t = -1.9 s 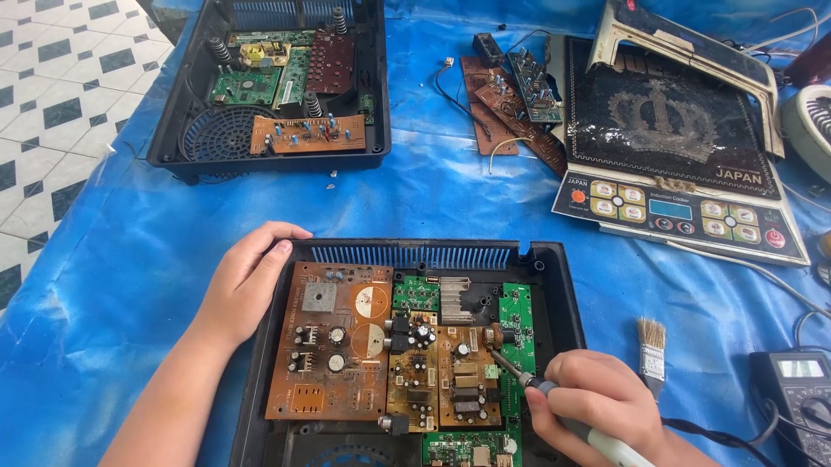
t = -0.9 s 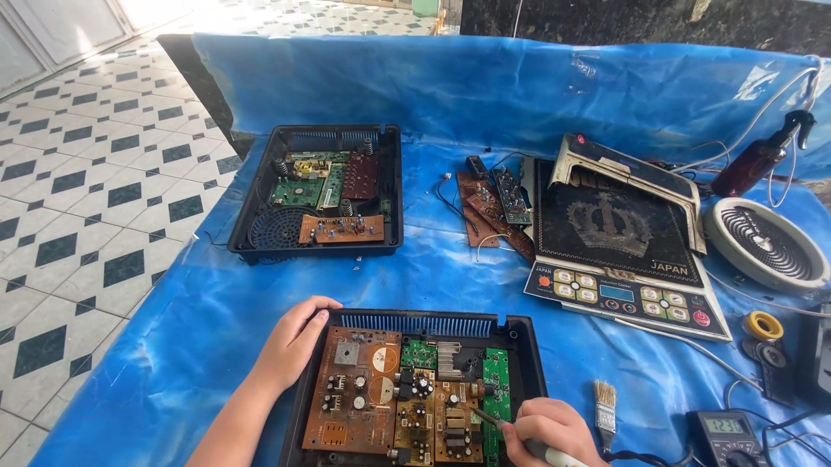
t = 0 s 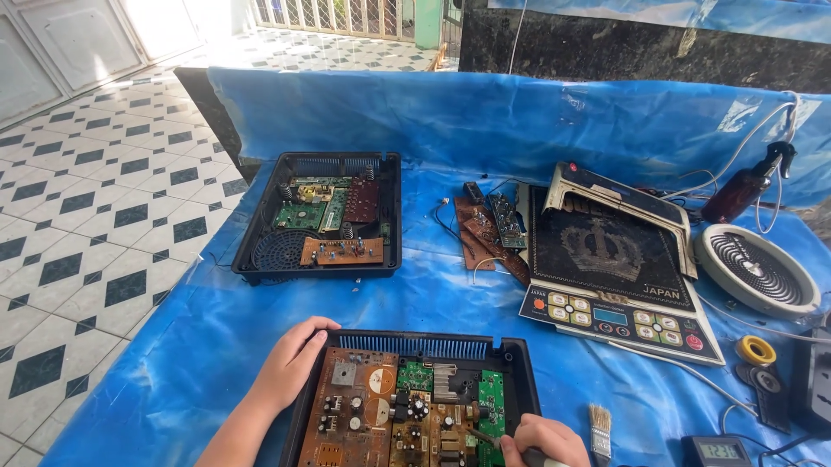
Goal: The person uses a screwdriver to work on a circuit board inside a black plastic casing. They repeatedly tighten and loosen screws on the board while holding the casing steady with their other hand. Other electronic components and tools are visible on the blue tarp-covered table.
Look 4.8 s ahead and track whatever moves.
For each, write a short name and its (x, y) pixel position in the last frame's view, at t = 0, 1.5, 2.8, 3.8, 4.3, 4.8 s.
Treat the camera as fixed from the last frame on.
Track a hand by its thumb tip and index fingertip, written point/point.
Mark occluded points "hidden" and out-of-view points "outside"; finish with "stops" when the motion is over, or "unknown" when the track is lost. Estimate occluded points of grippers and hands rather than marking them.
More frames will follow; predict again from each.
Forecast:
soldering iron with white and grey handle: (543, 461) (558, 448) (563, 435) (569, 431) stops
right hand: (499, 434)/(522, 455) (511, 425)/(533, 443) (516, 416)/(538, 432) (529, 412)/(538, 426) (532, 412)/(539, 425) (542, 405)/(541, 424)

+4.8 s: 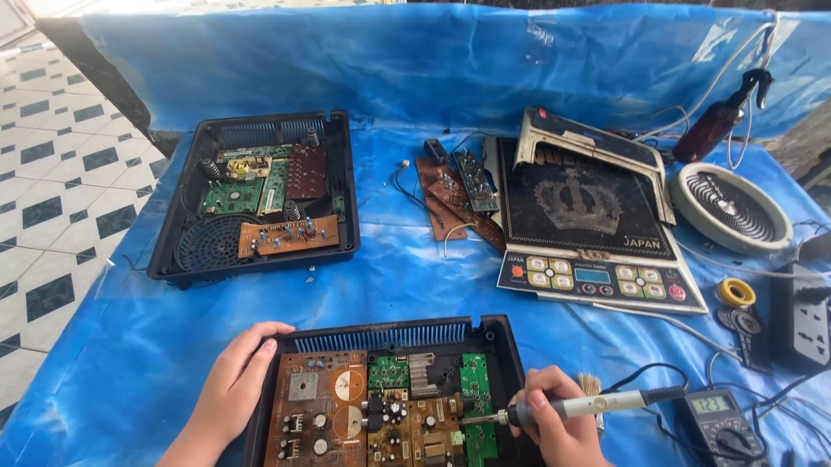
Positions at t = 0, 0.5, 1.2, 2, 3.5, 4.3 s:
soldering iron with white and grey handle: (565, 409) (565, 407) (564, 407) (567, 427) (563, 457) (560, 458)
right hand: (530, 385)/(530, 405) (532, 383)/(531, 403) (530, 386)/(532, 403) (516, 419)/(517, 410) (498, 442)/(512, 441) (494, 442)/(507, 441)

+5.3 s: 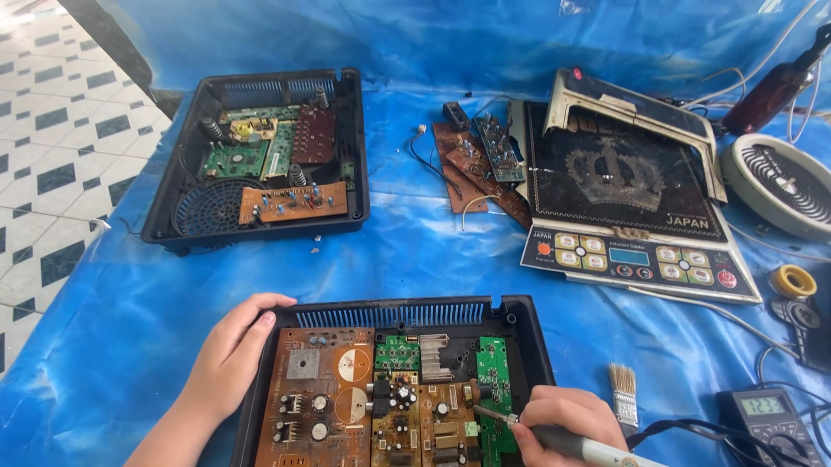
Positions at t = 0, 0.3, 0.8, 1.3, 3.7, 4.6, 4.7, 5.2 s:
soldering iron with white and grey handle: (583, 449) (580, 445) (567, 428) (545, 416) hidden (571, 433) (571, 432) (565, 429)
right hand: (509, 424)/(523, 429) (505, 421)/(522, 424) (502, 413)/(517, 418) (499, 416)/(510, 413) (492, 409)/(510, 412) (502, 415)/(516, 416) stops

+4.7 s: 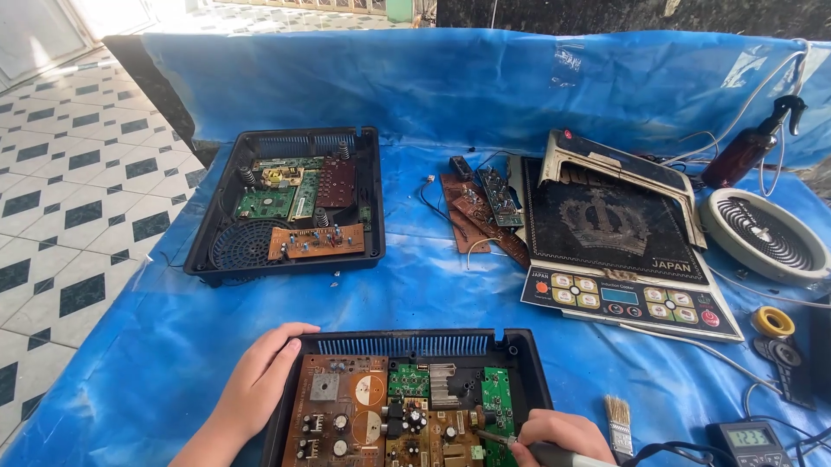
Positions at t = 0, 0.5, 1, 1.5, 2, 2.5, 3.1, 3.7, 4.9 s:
soldering iron with white and grey handle: (571, 459) (566, 456) (563, 455) (555, 454) (543, 448) (551, 450) (578, 465) outside outside

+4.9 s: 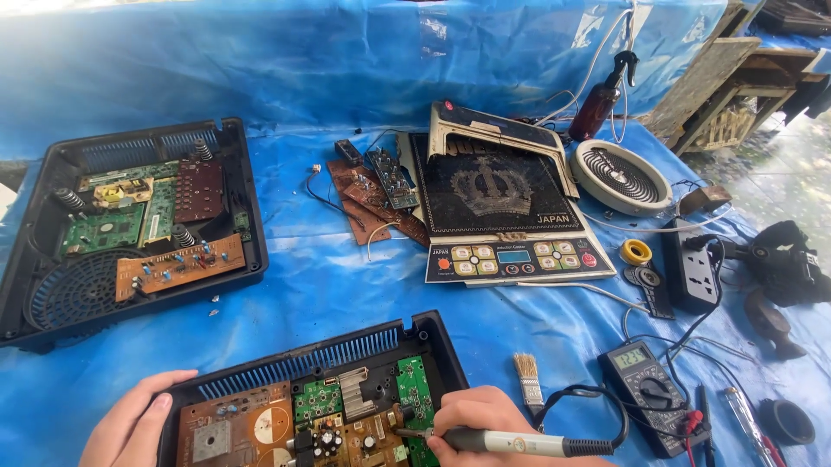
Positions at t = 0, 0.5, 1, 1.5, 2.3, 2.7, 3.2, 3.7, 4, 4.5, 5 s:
soldering iron with white and grey handle: (486, 441) (486, 441) (485, 440) (484, 440) (484, 439) (486, 439) (487, 440) (500, 439) (497, 447) (495, 452) (487, 466)
left hand: (170, 386)/(201, 376) (168, 387)/(201, 377) (169, 387)/(202, 376) (170, 386)/(203, 377) (171, 385)/(203, 376) (172, 380)/(200, 371) (172, 384)/(195, 371) (161, 400)/(196, 376) stops
right hand: (425, 439)/(440, 436) (422, 441)/(439, 437) (422, 439)/(440, 436) (423, 438)/(439, 436) (424, 440)/(440, 436) (424, 440)/(440, 436) (425, 440)/(440, 435) (439, 439)/(456, 436) (434, 445)/(448, 443) (433, 448)/(445, 444) (426, 460)/(434, 452)

